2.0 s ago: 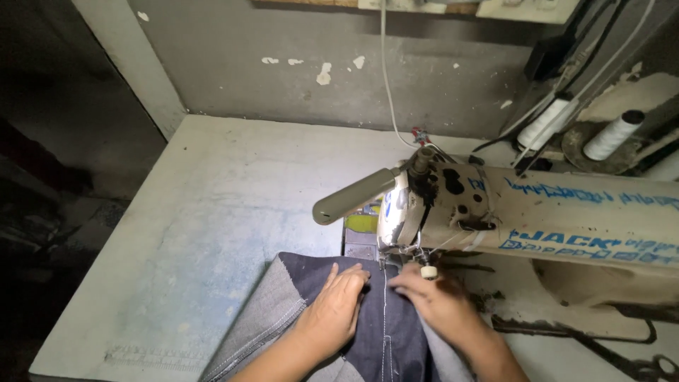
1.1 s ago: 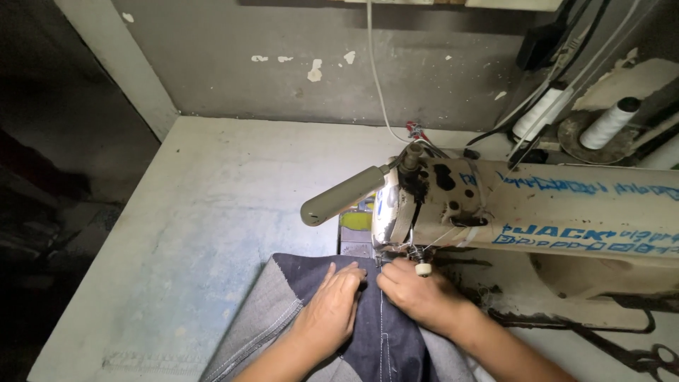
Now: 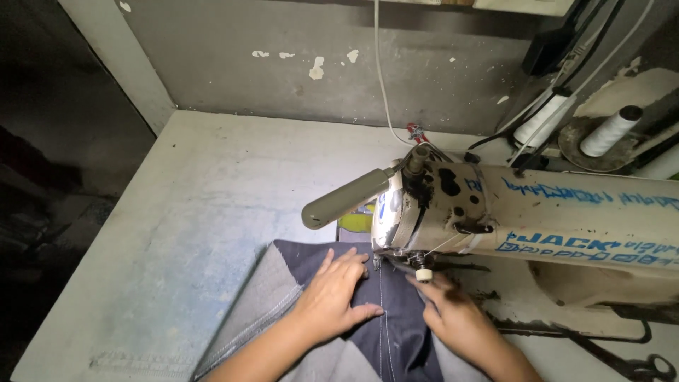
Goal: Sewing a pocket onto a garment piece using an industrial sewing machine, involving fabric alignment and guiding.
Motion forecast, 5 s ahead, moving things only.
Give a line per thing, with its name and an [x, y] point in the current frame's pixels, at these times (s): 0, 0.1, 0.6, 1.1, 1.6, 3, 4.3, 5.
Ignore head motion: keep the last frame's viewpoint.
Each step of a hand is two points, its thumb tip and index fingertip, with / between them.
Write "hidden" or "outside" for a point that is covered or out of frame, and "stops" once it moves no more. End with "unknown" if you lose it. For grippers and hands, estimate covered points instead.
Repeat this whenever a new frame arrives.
dark blue and grey denim garment: [361, 331] [361, 325] [362, 317] [359, 314] [354, 299] [354, 294] [359, 295] [382, 291]
left hand: [382, 314]/[364, 277] [382, 307]/[362, 271] [367, 301]/[363, 270] [357, 345]/[350, 278] [354, 294]/[350, 237] [350, 290]/[353, 241] [350, 288]/[330, 252] [352, 317]/[356, 306]
right hand: [426, 306]/[409, 278] [424, 296]/[415, 277] [409, 344]/[402, 336] [398, 380]/[384, 346] [407, 323]/[383, 299] [397, 331]/[378, 306] [385, 345]/[375, 316] [394, 365]/[386, 353]

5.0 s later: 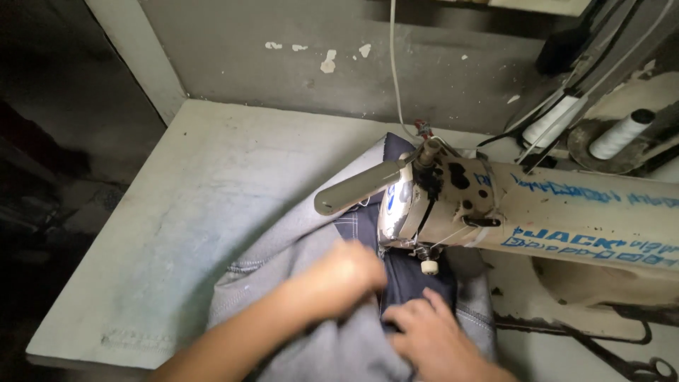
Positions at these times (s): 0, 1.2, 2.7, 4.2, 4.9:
dark blue and grey denim garment: [389, 282] [366, 275] [388, 272] [390, 277] [382, 274]
left hand: [360, 306]/[364, 296] [354, 293]/[358, 247] [363, 289]/[377, 269] [371, 307]/[377, 279] [369, 275]/[375, 245]
right hand: [400, 354]/[392, 343] [389, 307]/[387, 287] [386, 337]/[384, 301] [378, 373]/[390, 324] [390, 344]/[390, 310]

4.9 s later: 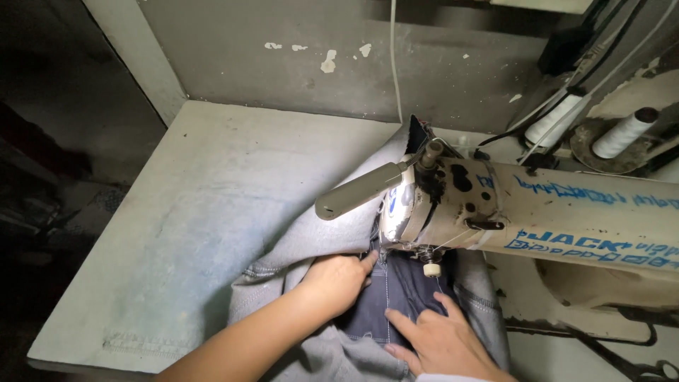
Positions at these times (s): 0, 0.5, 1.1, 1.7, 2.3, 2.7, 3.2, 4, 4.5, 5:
dark blue and grey denim garment: [382, 278] [371, 270] [372, 288] [371, 280] [375, 283] [378, 284] [371, 274] [370, 264] [353, 267] [373, 288]
left hand: [368, 279]/[375, 248] [368, 247]/[377, 223] [356, 360]/[329, 343] [355, 284]/[367, 250] [355, 267]/[359, 268] [367, 296]/[353, 297] [355, 272]/[369, 239] [346, 281]/[370, 275] [342, 256]/[363, 246] [356, 363]/[362, 350]
right hand: [390, 349]/[390, 315] [380, 302]/[387, 281] outside/[404, 374] [389, 338]/[385, 309] [396, 327]/[383, 302] [393, 355]/[393, 328] [394, 307]/[389, 293] [392, 304]/[384, 278] [393, 289]/[392, 277] outside

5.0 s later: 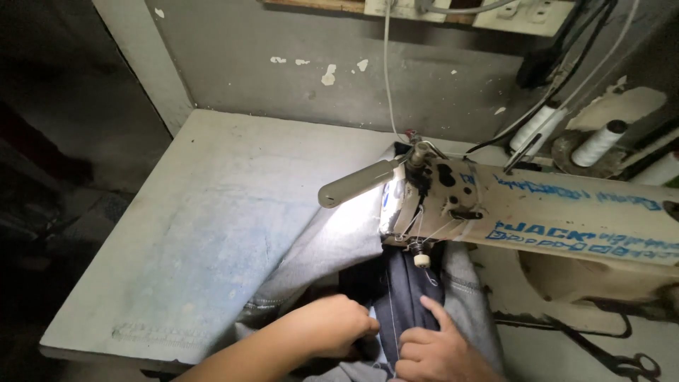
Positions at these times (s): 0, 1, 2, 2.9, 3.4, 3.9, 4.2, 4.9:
left hand: [355, 348]/[361, 337] [363, 300]/[359, 288] [353, 285]/[358, 279] [356, 285]/[369, 270] [357, 268]/[369, 245] [347, 254]/[346, 247] [348, 372]/[341, 380] [372, 355]/[329, 337]
right hand: [396, 360]/[413, 370] [371, 313]/[388, 315] [403, 295]/[414, 286] [394, 288]/[385, 272] [396, 276]/[389, 259] [389, 278]/[388, 264] [389, 361]/[395, 361] [388, 351]/[402, 329]

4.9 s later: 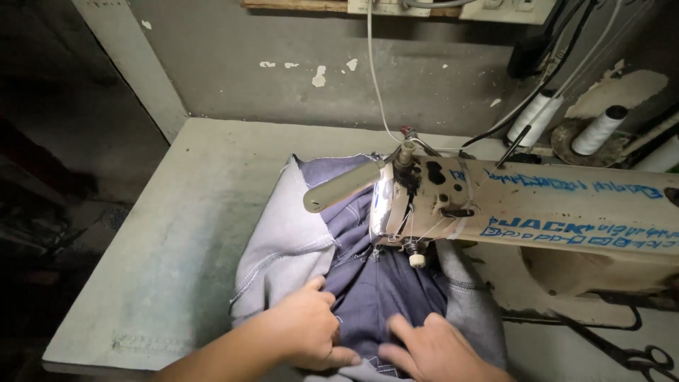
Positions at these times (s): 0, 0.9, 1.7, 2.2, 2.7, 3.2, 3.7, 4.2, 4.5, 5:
dark blue and grey denim garment: [363, 278] [374, 274] [368, 265] [363, 278] [381, 278] [365, 288] [385, 285] [369, 278] [367, 270] [361, 259]
loose dark thread scrap: hidden hidden hidden hidden [374, 291] [266, 276] [139, 258] stops
left hand: [360, 362]/[319, 343] [373, 314]/[364, 273] [352, 258]/[355, 258] [345, 324]/[355, 315] [376, 289]/[366, 289] [151, 305]/[115, 277] [364, 304]/[369, 302] [367, 317]/[358, 278] [364, 289]/[357, 250] [352, 251]/[356, 225]
right hand: [381, 355]/[396, 332] [405, 350]/[383, 342] [388, 300]/[375, 288] [377, 362]/[374, 330] [383, 357]/[378, 336] [382, 362]/[378, 340] [380, 362]/[378, 343] [388, 353]/[383, 345] [386, 325]/[377, 311] [379, 292]/[374, 279]

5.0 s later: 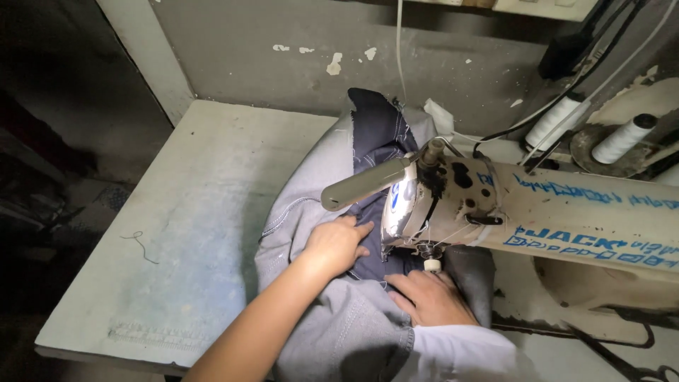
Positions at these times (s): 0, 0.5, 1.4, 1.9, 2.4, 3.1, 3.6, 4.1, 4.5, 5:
dark blue and grey denim garment: [373, 263] [383, 275] [385, 276] [388, 275] [378, 278] [378, 280] [398, 288] [392, 275] [385, 277] [393, 280]
black metal scissors: [620, 366] [620, 366] [620, 366] [620, 366] [620, 366] [620, 366] [602, 359] [450, 309] [450, 321] [478, 347]
left hand: [364, 254]/[369, 226] [360, 296]/[364, 283] [354, 378]/outside outside/[385, 380] [339, 338]/[350, 345] [358, 254]/[363, 260] [391, 298]/[387, 284] [382, 281]/[379, 279] [364, 268]/[369, 275] [376, 303]/[370, 299]
right hand: [392, 299]/[387, 285] [390, 328]/[390, 294] outside [389, 364]/[413, 375] [374, 356]/[375, 319] [473, 363]/[454, 335] [559, 329]/[566, 320] [396, 302]/[416, 304] [395, 302]/[419, 314] [401, 350]/[383, 331]

